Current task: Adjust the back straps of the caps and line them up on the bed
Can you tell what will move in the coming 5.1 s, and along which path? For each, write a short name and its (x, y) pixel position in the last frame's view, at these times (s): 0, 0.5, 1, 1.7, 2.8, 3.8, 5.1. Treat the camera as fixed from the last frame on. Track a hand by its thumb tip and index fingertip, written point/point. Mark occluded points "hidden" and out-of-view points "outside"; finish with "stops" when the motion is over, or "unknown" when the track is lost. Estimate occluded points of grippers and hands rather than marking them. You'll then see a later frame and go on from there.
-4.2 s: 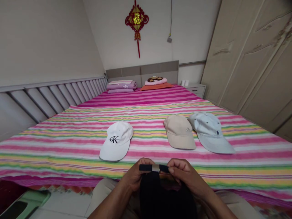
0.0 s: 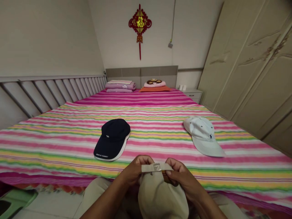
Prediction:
beige cap: (162, 196) (164, 201) (163, 201) (162, 202) (165, 197) (164, 180) (111, 139)
left hand: (155, 168)/(153, 167) (159, 173)/(159, 175) (159, 174)/(158, 176) (155, 175)/(152, 174) (163, 167)/(163, 172) (138, 178)/(142, 172) (95, 147)/(96, 146)
right hand: (166, 170)/(169, 172) (170, 167)/(171, 176) (168, 167)/(173, 176) (168, 167)/(174, 175) (166, 164)/(169, 175) (183, 152)/(182, 151) (188, 168)/(190, 170)

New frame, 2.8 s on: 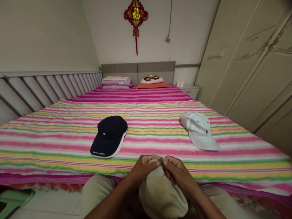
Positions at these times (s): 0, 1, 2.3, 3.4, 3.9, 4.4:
beige cap: (162, 192) (161, 176) (108, 137) stops
light blue cap: (199, 130) (199, 130) (199, 130) (199, 130) (193, 128) (164, 153)
left hand: (160, 162)/(160, 167) (135, 173)/(140, 168) (91, 144)/(92, 144) (113, 154)/(105, 143) (112, 153)/(106, 144) (141, 136)/(149, 136)
right hand: (162, 159)/(166, 170) (180, 147)/(179, 146) (184, 162)/(187, 164) (202, 154)/(206, 155) (199, 146)/(202, 142) (176, 184)/(173, 178)

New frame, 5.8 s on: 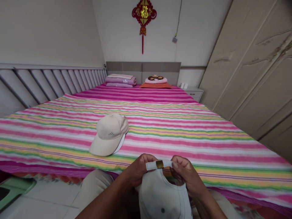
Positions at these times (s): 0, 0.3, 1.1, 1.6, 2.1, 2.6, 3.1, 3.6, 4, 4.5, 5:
light blue cap: (163, 196) (163, 196) (163, 196) (160, 194) (166, 184) (156, 172) (121, 130) (112, 130) (108, 127) (105, 129) (106, 133)
left hand: (161, 167)/(159, 169) (160, 165)/(158, 168) (152, 162)/(154, 165) (150, 152)/(152, 158) (144, 179)/(147, 178) (127, 172)/(129, 167) (102, 139)/(103, 131) (97, 138)/(99, 134) (91, 138)/(94, 133) (90, 143)/(92, 139) (87, 148)/(89, 148)
right hand: (173, 161)/(176, 172) (172, 162)/(176, 173) (172, 159)/(178, 170) (163, 173)/(162, 172) (173, 160)/(172, 158) (180, 148)/(183, 147) (192, 158)/(192, 156) stops

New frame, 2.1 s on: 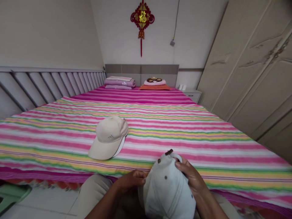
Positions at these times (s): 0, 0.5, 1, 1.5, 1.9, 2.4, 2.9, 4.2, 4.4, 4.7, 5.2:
light blue cap: (168, 189) (158, 175) (121, 132) (112, 133) (108, 130) (105, 131) (106, 136) (107, 133) (108, 133) (110, 130) (110, 130)
left hand: (145, 183)/(148, 182) (128, 176)/(130, 171) (102, 143)/(103, 134) (96, 142)/(98, 137) (91, 141)/(93, 136) (90, 147)/(91, 143) (87, 152)/(89, 152) (94, 146)/(89, 159) (94, 146)/(86, 155) (109, 134)/(96, 125) (117, 136)/(106, 125)
right hand: (175, 163)/(173, 161) (182, 150)/(184, 150) (193, 160)/(193, 159) (193, 161)/(193, 160) (192, 161)/(193, 160) (192, 162)/(193, 160) stops

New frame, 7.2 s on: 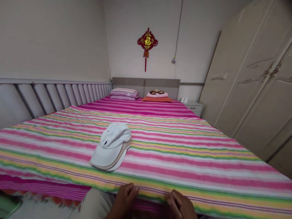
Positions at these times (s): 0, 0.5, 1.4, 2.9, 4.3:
light blue cap: (112, 144) (112, 144) (112, 144) (112, 144) (155, 159)
left hand: (138, 186)/(132, 198) (136, 152)/(134, 169) (135, 151)/(134, 164) (95, 171)/(96, 168) (139, 178)/(144, 179)
right hand: (168, 192)/(174, 205) (186, 155)/(176, 165) (163, 157)/(160, 163) (151, 190)/(149, 187) (170, 145)/(164, 141)

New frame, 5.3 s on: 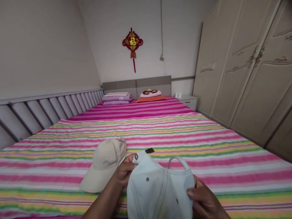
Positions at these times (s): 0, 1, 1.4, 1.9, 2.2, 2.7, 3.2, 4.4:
light blue cap: (159, 189) (155, 192) (152, 195) (150, 198) (149, 204) (154, 215) (155, 211) (159, 218)
left hand: (141, 167)/(142, 161) (150, 159)/(154, 152) (152, 160)/(153, 160) (158, 170)/(156, 160) (157, 169)/(158, 166) (167, 189)/(164, 177) (153, 171)/(158, 170) (159, 180)/(165, 175)
right hand: (187, 192)/(176, 181) (192, 177)/(184, 172) (195, 177)/(187, 181) (196, 176)/(190, 181) (207, 179)/(202, 182) (197, 182)/(191, 185) (181, 180)/(179, 189) (171, 182)/(172, 195)

